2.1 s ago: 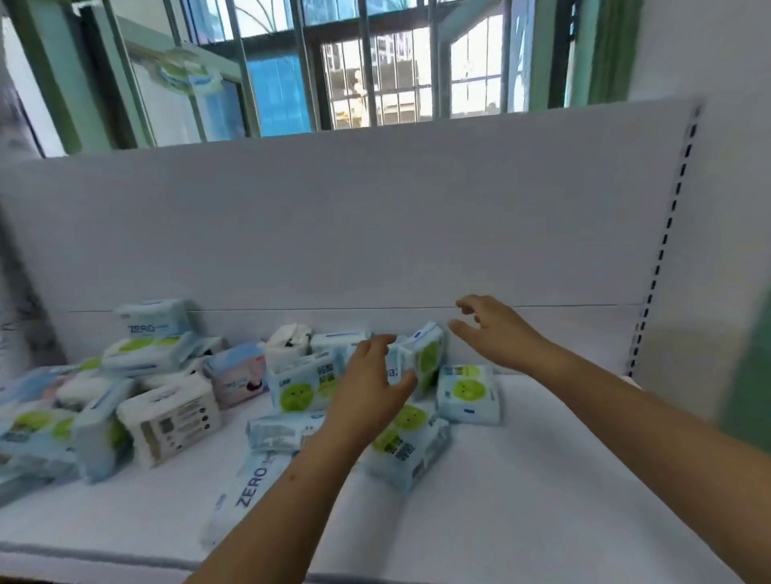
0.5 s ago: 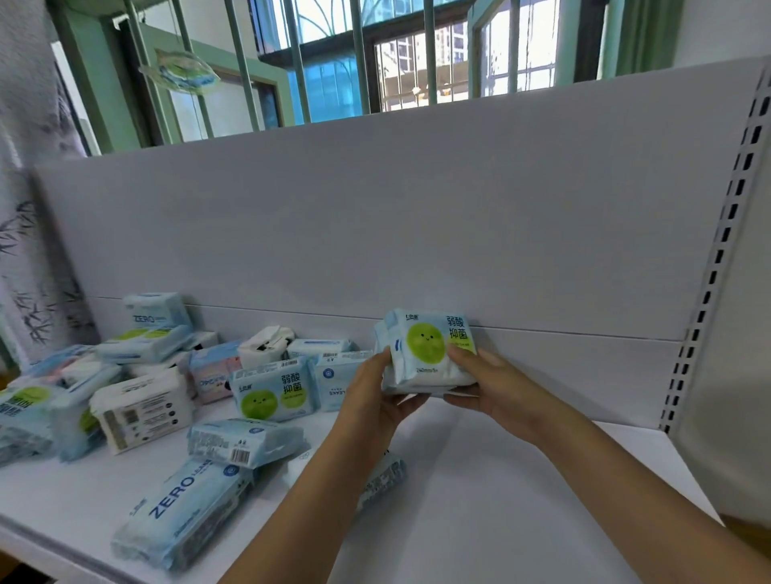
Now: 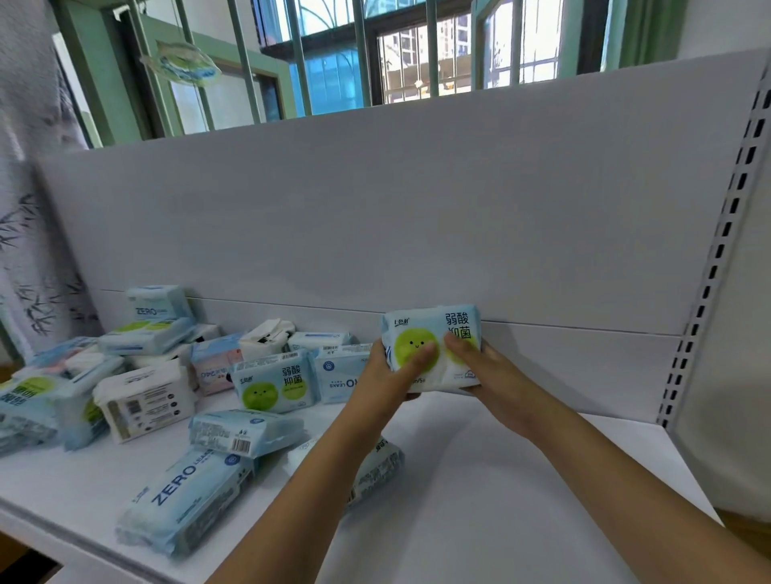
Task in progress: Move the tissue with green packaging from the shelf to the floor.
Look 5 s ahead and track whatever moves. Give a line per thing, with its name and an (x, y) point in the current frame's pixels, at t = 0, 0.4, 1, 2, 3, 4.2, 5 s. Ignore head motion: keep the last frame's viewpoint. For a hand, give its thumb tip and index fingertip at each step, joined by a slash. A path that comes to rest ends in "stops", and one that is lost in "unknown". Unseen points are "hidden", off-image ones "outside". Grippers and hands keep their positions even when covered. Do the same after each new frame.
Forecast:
pair of blue tissue packs with green circles: (431, 348) (392, 344) outside hidden outside outside outside
left hand: (435, 344)/(420, 336) (388, 337)/(371, 329) outside unknown
right hand: (442, 338)/(431, 327) (401, 336)/(395, 324) outside unknown

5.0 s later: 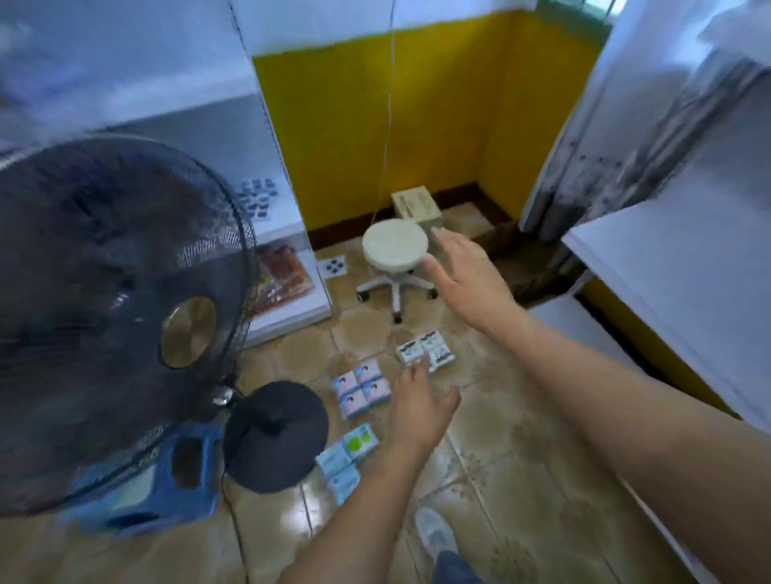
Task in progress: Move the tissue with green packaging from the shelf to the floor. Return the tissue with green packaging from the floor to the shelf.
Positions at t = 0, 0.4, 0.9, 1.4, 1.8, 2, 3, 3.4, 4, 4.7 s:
left hand: (454, 387)/(423, 355) outside/(765, 336) unknown
right hand: (425, 253)/(434, 228) outside unknown

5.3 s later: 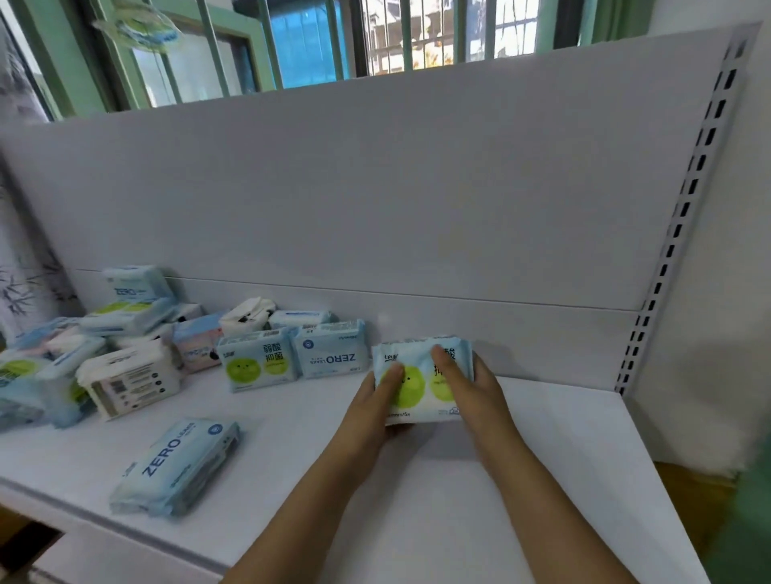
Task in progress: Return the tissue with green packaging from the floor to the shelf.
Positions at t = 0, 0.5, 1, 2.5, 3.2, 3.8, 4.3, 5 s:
pair of blue tissue packs with green circles: (423, 380) (148, 459) hidden outside outside outside stops
left hand: (399, 367)/(410, 362) (107, 434)/(149, 396) unknown
right hand: (433, 350)/(435, 351) (151, 405)/(186, 382) unknown

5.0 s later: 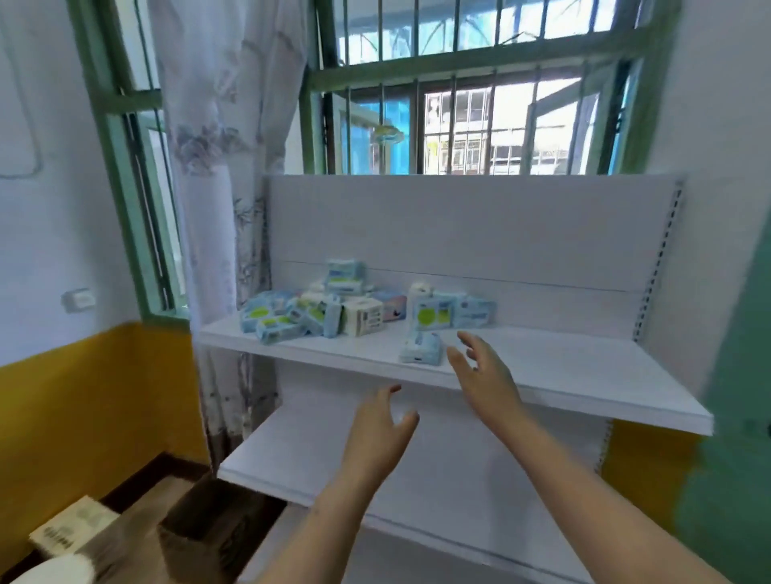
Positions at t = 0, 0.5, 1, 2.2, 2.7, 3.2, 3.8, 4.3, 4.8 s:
pair of blue tissue packs with green circles: (431, 313) (431, 313) (441, 316) (455, 315) (451, 303) (403, 308) (242, 466) outside outside
left hand: (413, 405)/(396, 381) (447, 353)/(422, 335) (430, 300)/(439, 309) (440, 301)/(436, 302) (452, 295)/(444, 291) (409, 299)/(394, 299) (250, 454)/(201, 471) outside outside
right hand: (448, 346)/(457, 331) (496, 318)/(494, 312) (463, 287)/(456, 292) (473, 306)/(469, 309) (465, 290)/(457, 291) (418, 292)/(403, 297) (257, 439)/(235, 445) outside outside

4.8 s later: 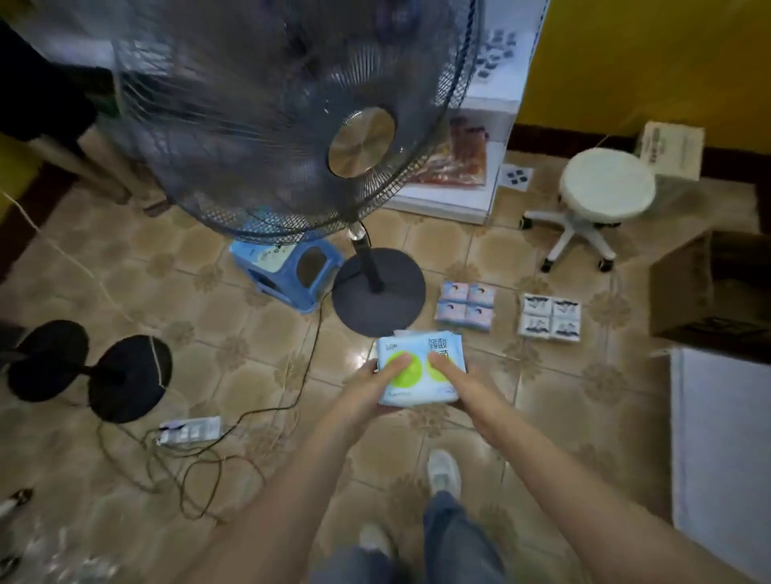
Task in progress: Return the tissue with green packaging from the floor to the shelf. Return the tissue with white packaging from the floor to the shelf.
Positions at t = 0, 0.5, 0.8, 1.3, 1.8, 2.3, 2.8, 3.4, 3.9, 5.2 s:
pair of blue tissue packs with green circles: (420, 368) (394, 368) (376, 364) (377, 345) (378, 347) (375, 348) (375, 348) hidden hidden hidden
left hand: (413, 357)/(410, 360) (389, 365)/(391, 367) (373, 361)/(372, 364) (377, 344)/(376, 347) (373, 340)/(364, 337) (420, 352)/(410, 335) (590, 357)/(581, 312) unknown
right hand: (424, 356)/(427, 360) (399, 362)/(398, 365) (381, 361)/(384, 364) (381, 368)/(383, 357) (387, 360)/(395, 349) (454, 295)/(470, 288) (751, 175)/outside unknown

